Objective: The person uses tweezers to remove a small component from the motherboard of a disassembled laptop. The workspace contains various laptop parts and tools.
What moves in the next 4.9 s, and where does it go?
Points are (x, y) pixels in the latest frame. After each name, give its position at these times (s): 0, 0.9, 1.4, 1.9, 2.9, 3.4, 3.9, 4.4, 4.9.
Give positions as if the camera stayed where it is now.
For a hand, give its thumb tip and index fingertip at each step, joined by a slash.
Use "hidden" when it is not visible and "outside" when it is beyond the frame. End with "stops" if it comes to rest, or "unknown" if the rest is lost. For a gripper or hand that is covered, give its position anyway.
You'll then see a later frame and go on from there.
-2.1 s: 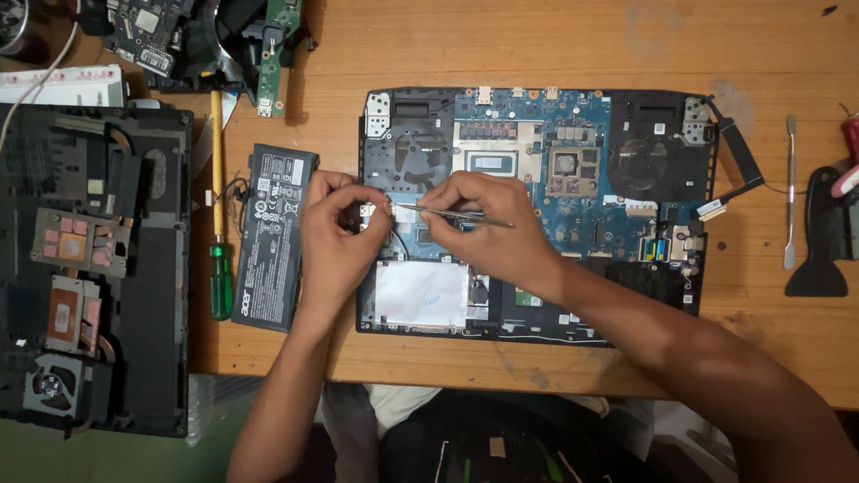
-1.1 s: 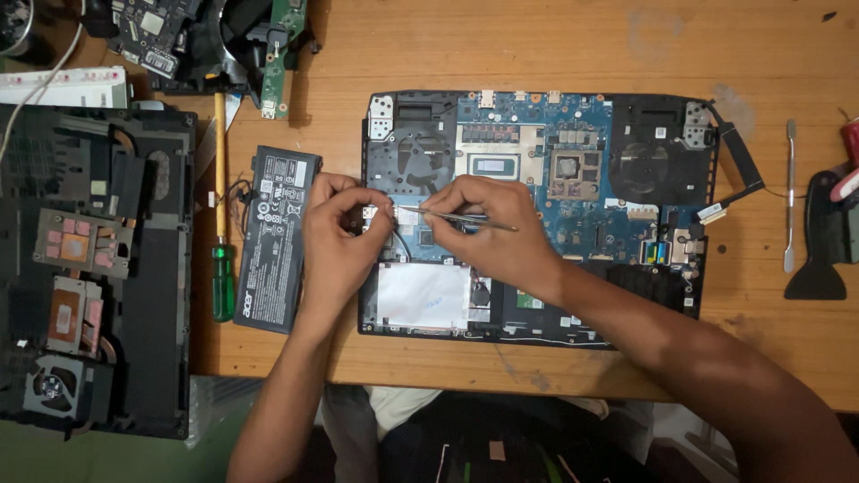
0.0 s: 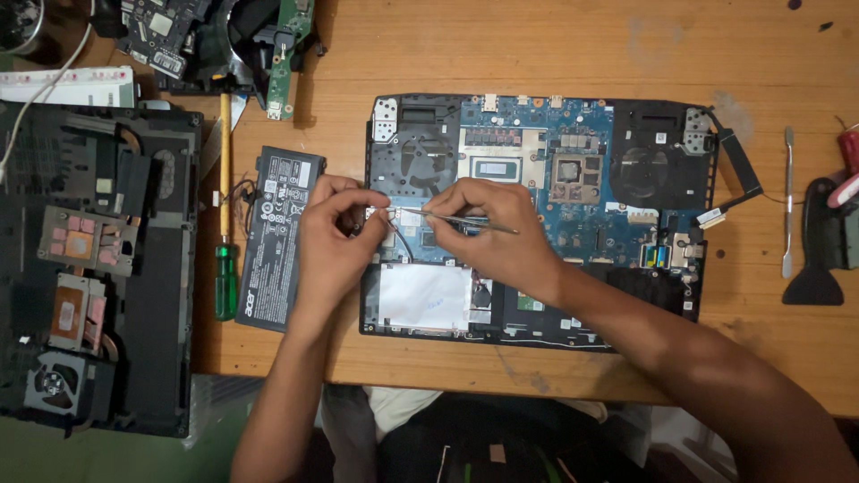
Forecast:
metal tweezers: (463, 221) (467, 211) (481, 206) (833, 161) (855, 133) (853, 130) (851, 127) (851, 129) (830, 104)
left hand: (383, 215)/(384, 202) (395, 211)/(395, 197) (406, 215)/(402, 201) (400, 212)/(398, 197) (398, 207)/(396, 193) (405, 207)/(400, 198) (404, 207)/(399, 198) (387, 207)/(378, 197) (300, 191)/(298, 193)
right hand: (430, 224)/(437, 216) (431, 214)/(443, 206) (439, 204)/(453, 199) (786, 120)/(817, 130) (824, 97)/(853, 104) (818, 91)/(851, 93) (817, 92)/(846, 99) (813, 97)/(845, 94) (796, 105)/(817, 73)

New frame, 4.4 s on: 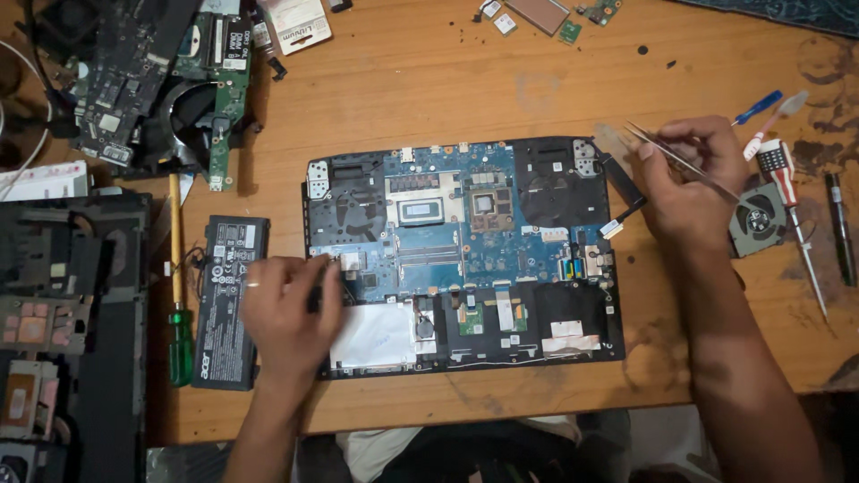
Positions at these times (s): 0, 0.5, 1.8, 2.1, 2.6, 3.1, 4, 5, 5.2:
metal tweezers: (685, 162) (664, 147) (673, 132) (673, 130) (640, 138) stops
small black plastic laptop component: hidden (292, 294) (292, 294) (281, 294) (276, 331) (282, 345) (311, 338) (314, 342) (307, 340)
left hand: (329, 271)/(320, 263) (250, 266)/(249, 268) (272, 318)/(246, 305) (286, 304)/(268, 294) (275, 347)/(276, 329) (294, 364)/(285, 367) (319, 357)/(309, 351) (299, 347)/(304, 327) (295, 353)/(301, 322)
right hand: (648, 143)/(668, 139) (640, 150)/(645, 126) (656, 140)/(649, 150) (660, 144)/(648, 147) (625, 171)/(637, 148) (633, 167)/(644, 148) (621, 170)/(632, 154) stops

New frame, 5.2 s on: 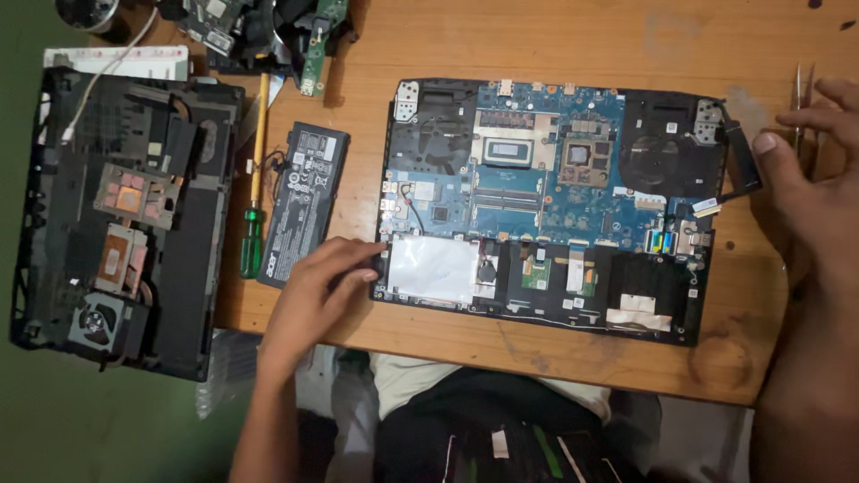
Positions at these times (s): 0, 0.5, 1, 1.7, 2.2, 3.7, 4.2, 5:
small black plastic laptop component: (383, 264) (385, 267) (389, 260) (393, 259) (396, 253) stops
left hand: (369, 274)/(379, 245) (366, 270)/(378, 242) (386, 239)/(388, 228) (388, 242)/(393, 228) (384, 251)/(401, 230) (394, 232)/(396, 222) (391, 244)/(401, 231) (379, 223)/(380, 211)

